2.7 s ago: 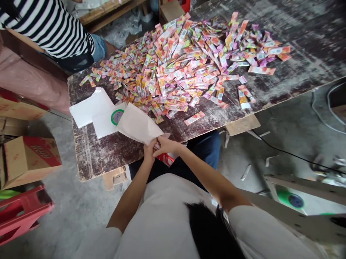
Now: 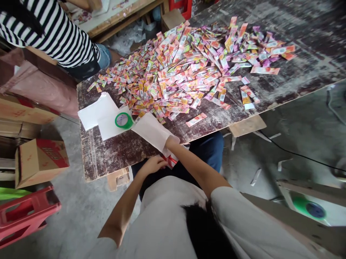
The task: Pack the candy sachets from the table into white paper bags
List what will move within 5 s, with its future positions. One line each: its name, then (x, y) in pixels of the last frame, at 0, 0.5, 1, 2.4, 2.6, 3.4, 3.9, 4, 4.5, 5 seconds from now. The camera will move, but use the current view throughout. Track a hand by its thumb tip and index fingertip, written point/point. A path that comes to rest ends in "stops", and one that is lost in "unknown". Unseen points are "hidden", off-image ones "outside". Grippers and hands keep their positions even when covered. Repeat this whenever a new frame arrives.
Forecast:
white paper bag: (157, 133) (161, 134) (162, 134) (158, 132) (155, 131) outside hidden hidden hidden hidden
left hand: (169, 160)/(167, 164) (163, 129)/(165, 122) (175, 143)/(178, 135) (151, 139)/(149, 143) unknown

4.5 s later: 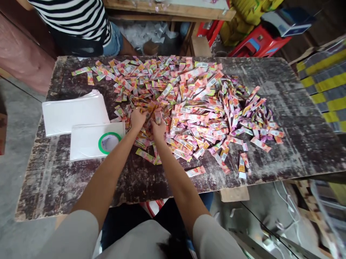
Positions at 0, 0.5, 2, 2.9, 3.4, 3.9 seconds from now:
bunch of colorful candy sachets: (158, 117) (165, 120) (180, 124) (217, 141) (180, 130) (213, 138)
handful of orange candy sachets: (146, 111) hidden (158, 125) (171, 126) (171, 139) (167, 129)
right hand: (152, 120)/(153, 120) (161, 125)/(164, 122) (175, 128)/(178, 128) (209, 139)/(206, 138) (179, 136)/(177, 132) (204, 143)/(207, 138)

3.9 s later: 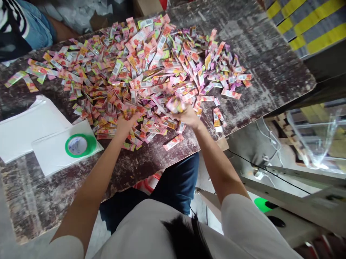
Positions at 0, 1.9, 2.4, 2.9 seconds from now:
bunch of colorful candy sachets: (176, 106) (210, 123) (203, 123) (186, 133)
handful of orange candy sachets: (130, 113) hidden (138, 114) hidden
right hand: (169, 114)/(171, 108) (200, 126)/(206, 123) (200, 127)/(203, 123) (183, 137)/(185, 132)

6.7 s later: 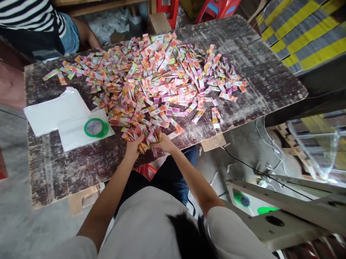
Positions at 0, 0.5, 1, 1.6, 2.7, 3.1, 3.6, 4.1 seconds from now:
white paper bag: (84, 130) (84, 130) (84, 130) (84, 130) (100, 145) (101, 149) (93, 151) (93, 147)
green tape roll: (95, 128) (95, 128) (95, 128) (92, 130) (58, 111) stops
bunch of colorful candy sachets: (154, 137) (142, 152) (133, 157) (113, 137) (148, 155) (123, 155) (119, 153) hidden
handful of orange candy sachets: (134, 136) (130, 155) hidden hidden hidden hidden hidden hidden
left hand: (146, 135)/(140, 131) (139, 155)/(138, 149) (138, 162)/(133, 143) (93, 137)/(95, 135) (114, 155)/(115, 148) (114, 155)/(116, 155) (109, 156)/(112, 157) (117, 158)/(122, 155)
right hand: (150, 146)/(150, 138) (138, 164)/(138, 147) (127, 173)/(129, 159) (108, 141)/(111, 136) (143, 164)/(146, 156) (129, 159)/(126, 150) (125, 152)/(125, 147) (125, 147)/(127, 145)

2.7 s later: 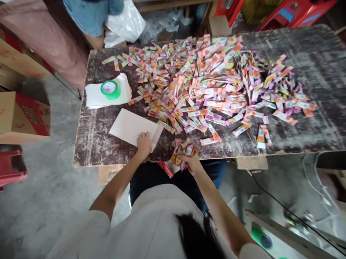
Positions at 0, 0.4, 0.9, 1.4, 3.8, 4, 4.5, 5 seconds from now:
white paper bag: (135, 129) (136, 133) (130, 133) (131, 129) (146, 133) (148, 136) (160, 149) (158, 165)
bunch of colorful candy sachets: (184, 151) (157, 144) (152, 141) hidden (157, 178) (158, 182) (160, 191) (162, 198)
left hand: (147, 142)/(148, 136) (147, 142)/(148, 142) (146, 141)/(148, 142) (152, 145)/(157, 143) (160, 169)/(158, 160) (157, 170)/(157, 163) (149, 182)/(151, 181) (148, 196)/(145, 203)
right hand: (178, 157)/(180, 152) (162, 149)/(161, 140) (158, 142)/(159, 138) (160, 138)/(161, 136) (163, 167)/(159, 158) (165, 170)/(164, 163) (172, 183)/(167, 185) (175, 192)/(173, 196)

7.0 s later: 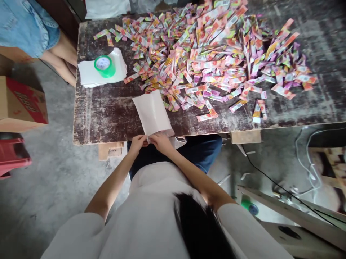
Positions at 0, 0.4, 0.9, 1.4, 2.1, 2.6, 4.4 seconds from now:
white adhesive backing strip: (160, 134) (189, 146) hidden hidden hidden hidden hidden
left hand: (149, 134)/(147, 139) (141, 136)/(141, 138) (155, 140)/(156, 124) (152, 134)/(157, 124) (145, 149)/(151, 134) (145, 130)/(145, 133) (129, 119)/(135, 123)
right hand: (152, 141)/(149, 141) (197, 148)/(200, 151) (169, 139)/(163, 138) (152, 138)/(148, 137) (165, 139)/(158, 137) (164, 126)/(163, 129) outside

